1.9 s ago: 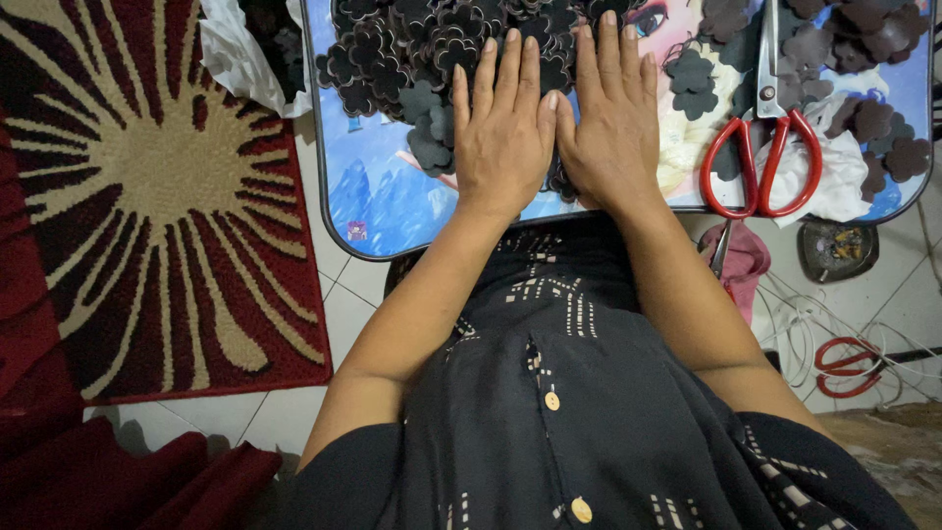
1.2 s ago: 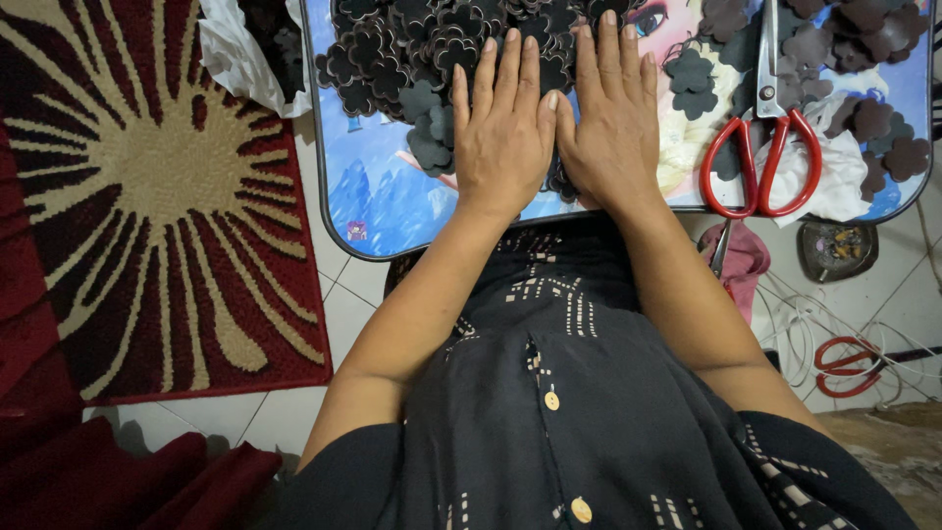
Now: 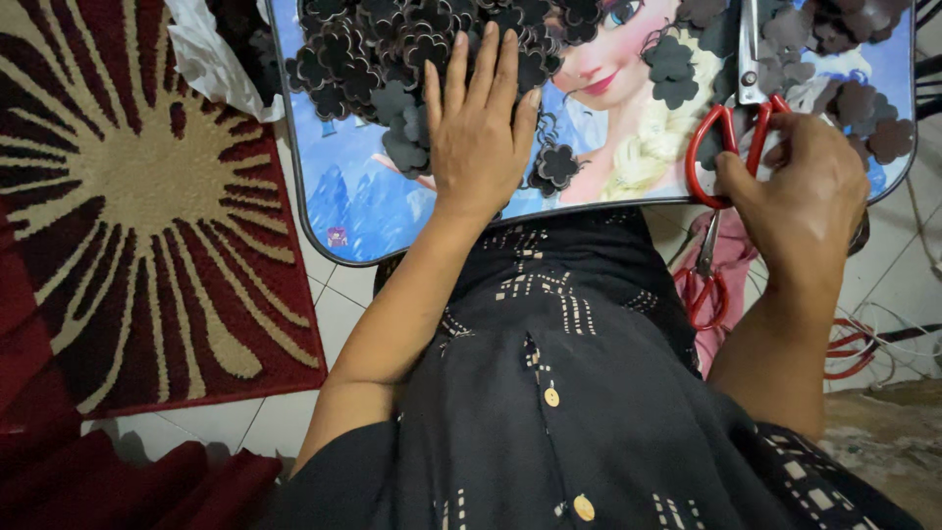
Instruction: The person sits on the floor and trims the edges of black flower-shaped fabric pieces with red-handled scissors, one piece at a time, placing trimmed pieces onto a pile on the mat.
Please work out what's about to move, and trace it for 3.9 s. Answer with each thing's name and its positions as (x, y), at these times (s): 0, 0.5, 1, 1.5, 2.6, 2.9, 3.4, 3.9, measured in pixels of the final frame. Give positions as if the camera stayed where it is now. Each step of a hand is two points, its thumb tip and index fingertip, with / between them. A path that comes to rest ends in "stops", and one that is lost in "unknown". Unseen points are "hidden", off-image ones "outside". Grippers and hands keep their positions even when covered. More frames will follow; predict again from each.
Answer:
large red-handled scissors: (748, 97) (753, 96) (809, 140) (631, 228) (665, 244) (675, 240) (668, 238) (664, 240)
black flower-shaped fabric piece: hidden hidden (521, 117) (575, 137) (655, 194) (667, 192) (658, 193) (654, 193)
left hand: (533, 96)/(508, 34) (568, 186)/(572, 131) (550, 111)/(536, 75) (571, 146)/(569, 117) (653, 199)/(658, 168) (666, 195)/(668, 169) (656, 196)/(657, 169) (651, 194)/(653, 169)
right hand: (731, 168)/(777, 133) (746, 158)/(798, 144) (766, 172)/(775, 138) (627, 281)/(586, 225) (664, 292)/(618, 233) (672, 286)/(624, 253) (665, 288)/(622, 257) (664, 287)/(621, 261)

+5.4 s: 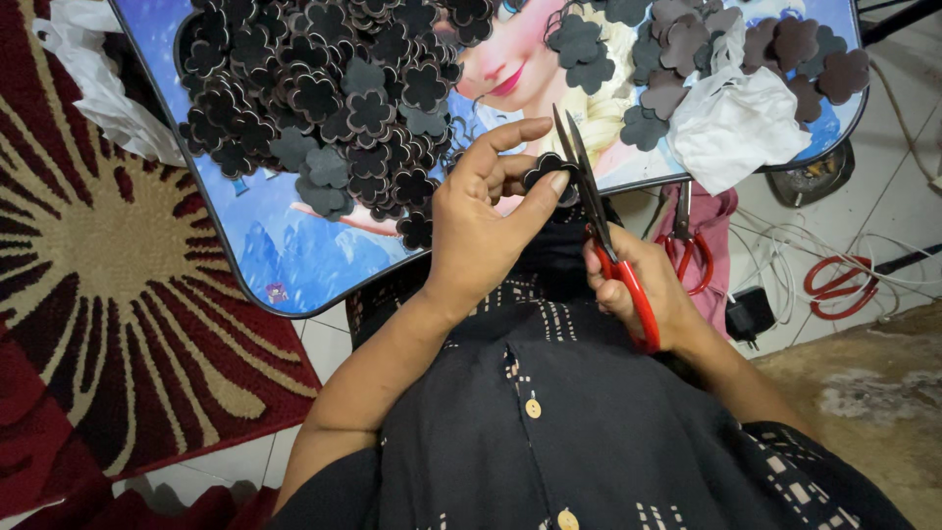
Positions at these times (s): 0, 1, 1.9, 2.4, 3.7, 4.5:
left hand: (562, 184)/(545, 125) (566, 191)/(540, 115) (566, 197)/(536, 112) (558, 193)/(529, 108) (552, 181)/(545, 149) (558, 192)/(533, 121)
right hand: (606, 291)/(595, 273) (600, 287)/(569, 249) (603, 289)/(586, 262) (603, 289)/(593, 265) (596, 285)/(568, 237) (590, 286)/(579, 251)

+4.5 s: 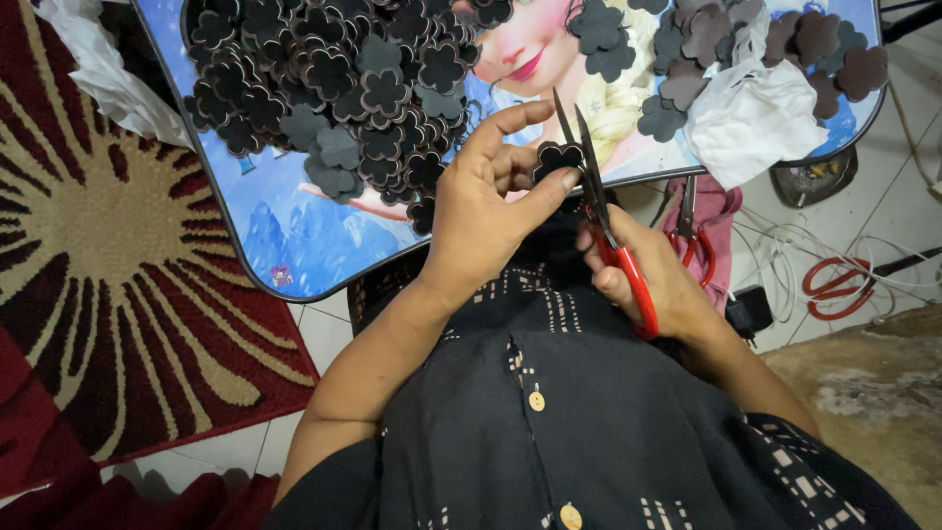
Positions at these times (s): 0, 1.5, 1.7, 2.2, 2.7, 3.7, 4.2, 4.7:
left hand: (571, 182)/(548, 108) (565, 170)/(559, 136) (564, 172)/(568, 141) (571, 173)/(562, 144) (562, 164)/(557, 136) (570, 174)/(561, 153) stops
right hand: (601, 278)/(586, 243) (628, 267)/(578, 241) (613, 273)/(577, 236) (604, 270)/(579, 231) (602, 273)/(572, 221) (604, 269)/(585, 236) stops

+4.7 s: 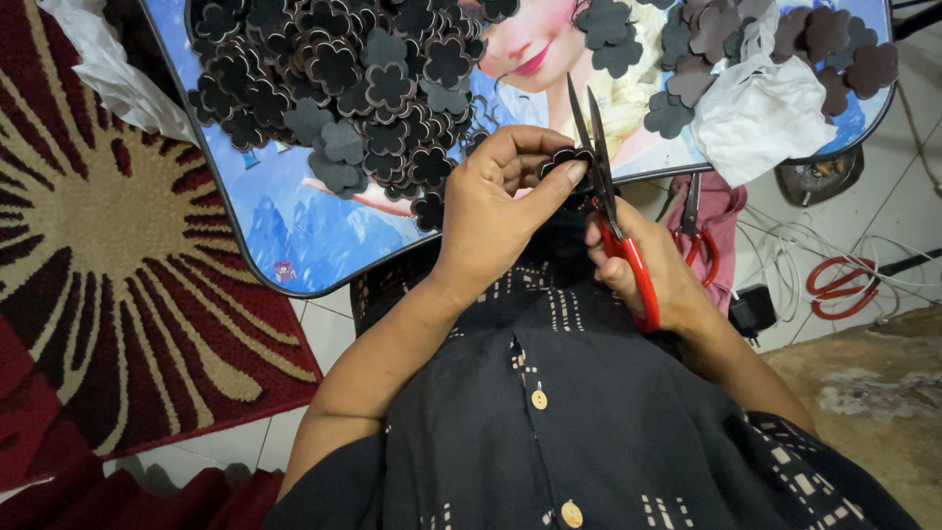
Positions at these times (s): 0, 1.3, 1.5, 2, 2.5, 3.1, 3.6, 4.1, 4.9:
black flower-shaped fabric piece: (568, 168) (553, 155) (549, 153) (560, 159) (568, 164) (567, 165) (563, 156) (556, 152) (552, 152)
left hand: (575, 170)/(564, 146) (564, 166)/(552, 127) (562, 162)/(539, 118) (571, 168)/(547, 121) (577, 177)/(560, 130) (578, 178)/(556, 120) (569, 172)/(541, 106) (562, 166)/(534, 104) (555, 159)/(527, 113)
right hand: (609, 267)/(593, 238) (612, 273)/(604, 253) (609, 273)/(604, 255) (608, 271)/(575, 230) (611, 268)/(580, 224) (616, 271)/(591, 237) (608, 274)/(594, 245) (607, 274)/(600, 250) (599, 271)/(599, 256)

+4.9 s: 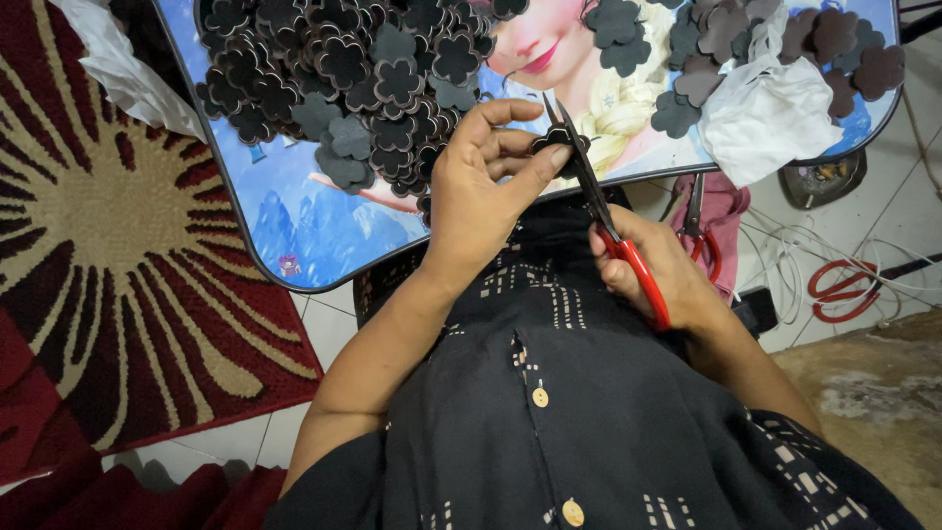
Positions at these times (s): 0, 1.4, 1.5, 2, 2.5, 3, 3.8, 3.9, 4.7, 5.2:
black flower-shaped fabric piece: (558, 150) (584, 167) (578, 166) (575, 167) (578, 168) (578, 165) (561, 159) (561, 159) (553, 152) (551, 147)
left hand: (561, 157)/(534, 112) (588, 174)/(579, 154) (582, 171)/(578, 151) (581, 171)/(583, 152) (582, 172)/(586, 155) (578, 173)/(582, 152) (569, 166)/(568, 144) (567, 167)/(565, 143) (557, 158)/(554, 128) (552, 153)/(548, 117)
right hand: (603, 269)/(602, 255) (608, 263)/(583, 237) (611, 261)/(579, 232) (606, 267)/(574, 217) (608, 265)/(575, 216) (611, 265)/(589, 237) (606, 266)/(599, 247) (607, 266)/(601, 248) (606, 267)/(609, 255) (610, 264)/(599, 243)

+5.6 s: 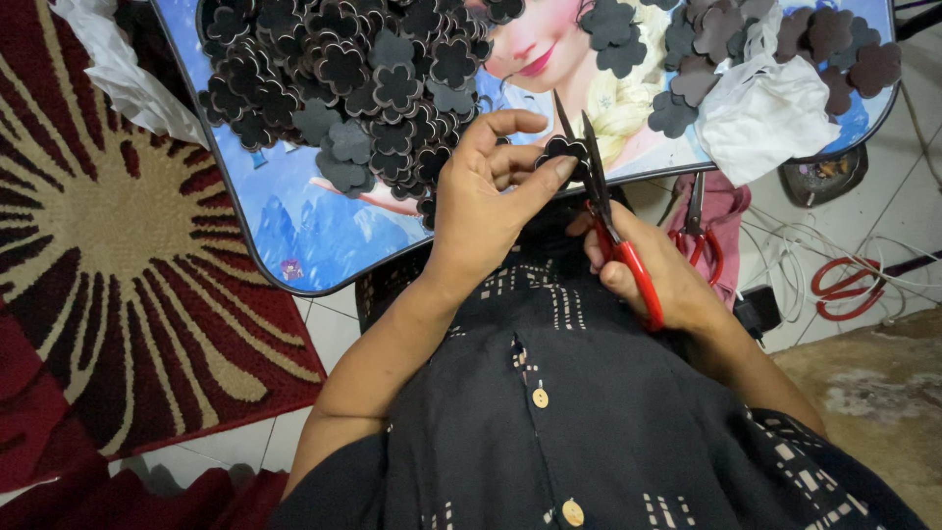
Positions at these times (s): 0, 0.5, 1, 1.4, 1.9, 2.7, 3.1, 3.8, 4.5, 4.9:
black flower-shaped fabric piece: (564, 158) (566, 160) (565, 162) (564, 162) (583, 173) (585, 173) (590, 175) (586, 168) (574, 167) (566, 162)
left hand: (561, 170)/(542, 127) (566, 165)/(557, 135) (567, 167)/(560, 139) (566, 166)/(557, 140) (580, 175)/(569, 157) (581, 176)/(569, 166) (583, 178)/(572, 166) (579, 175)/(567, 161) (569, 168)/(557, 152) (566, 162)/(556, 143)
right hand: (606, 276)/(577, 225) (607, 274)/(577, 223) (607, 271)/(585, 238) (606, 270)/(596, 245) (611, 267)/(570, 225) (618, 266)/(579, 235) (615, 267)/(581, 234) (614, 265)/(591, 237) (611, 267)/(598, 246) (609, 269)/(594, 246)

